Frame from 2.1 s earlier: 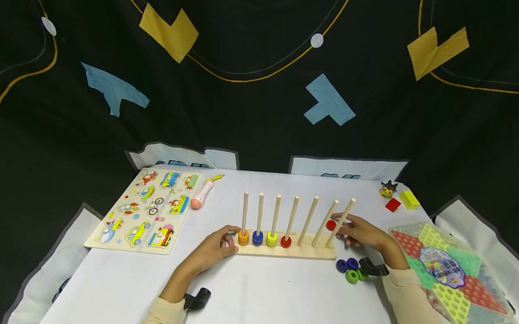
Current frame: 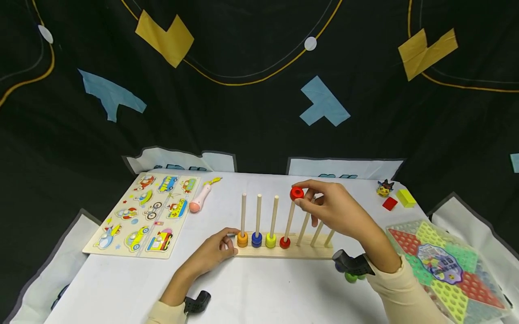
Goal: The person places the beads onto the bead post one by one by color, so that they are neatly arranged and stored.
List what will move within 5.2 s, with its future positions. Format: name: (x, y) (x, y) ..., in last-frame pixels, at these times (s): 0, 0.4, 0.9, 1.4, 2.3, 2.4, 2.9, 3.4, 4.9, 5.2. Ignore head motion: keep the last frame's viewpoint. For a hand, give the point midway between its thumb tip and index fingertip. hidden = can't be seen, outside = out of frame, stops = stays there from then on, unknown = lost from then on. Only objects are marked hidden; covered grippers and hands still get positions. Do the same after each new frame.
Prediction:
red wooden bead: (297, 193) (295, 196) (285, 237) stops
green wooden bead: (361, 272) (361, 272) (361, 272) (361, 272) (362, 270) (362, 270) (377, 240) (351, 198) (297, 242) (297, 242)
right hand: (288, 198) (286, 200) (306, 197) (352, 231) (349, 266) (349, 267) (364, 238) (337, 202) (313, 199) (344, 203)

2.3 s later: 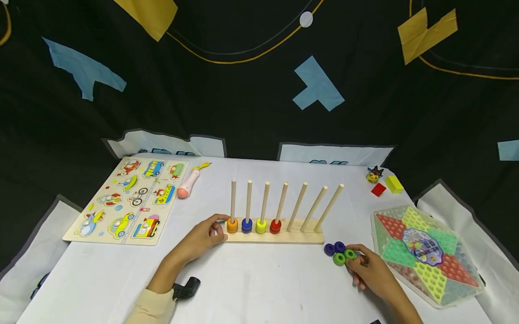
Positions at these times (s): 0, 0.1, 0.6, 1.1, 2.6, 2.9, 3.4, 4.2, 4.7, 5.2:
green wooden bead: (350, 256) (350, 255) (366, 227) (343, 186) (288, 230) stops
green wooden bead: (339, 259) (339, 259) (339, 259) (339, 259) (339, 259) (339, 259) (339, 259) (337, 259) (350, 247) (357, 198)
right hand: (337, 252) (338, 253) (354, 225) (329, 189) (306, 186) (336, 191) (345, 234) (325, 257) (338, 246) (342, 199)

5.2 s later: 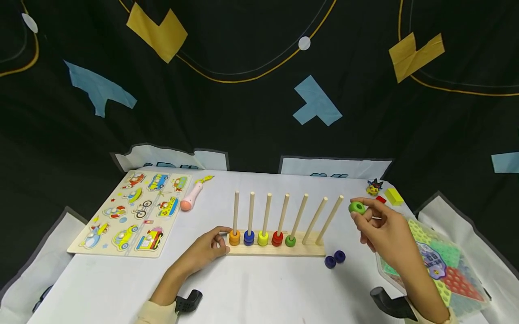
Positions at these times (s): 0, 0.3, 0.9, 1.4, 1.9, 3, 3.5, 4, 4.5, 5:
green wooden bead: (357, 208) (328, 195) (308, 192) (307, 193) (291, 236) stops
purple wooden bead: (340, 257) (340, 257) (340, 257) (340, 257) (340, 257) (339, 255) (346, 241) (359, 198) (329, 196) (325, 198)
right hand: (342, 208) (316, 197) (297, 194) (298, 194) (303, 195) (331, 250) (335, 240) (346, 200) (319, 198) (315, 198)

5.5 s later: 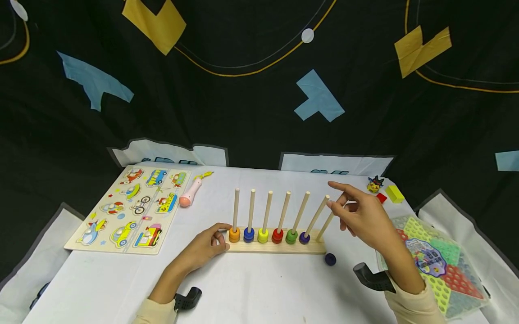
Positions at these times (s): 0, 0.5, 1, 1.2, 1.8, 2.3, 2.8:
purple wooden bead: (330, 259) (330, 259) (330, 259) (330, 259) (345, 243) (360, 205) (331, 196)
right hand: (321, 194) (348, 199) (328, 249) (323, 256) (334, 241) (348, 205) (321, 197)

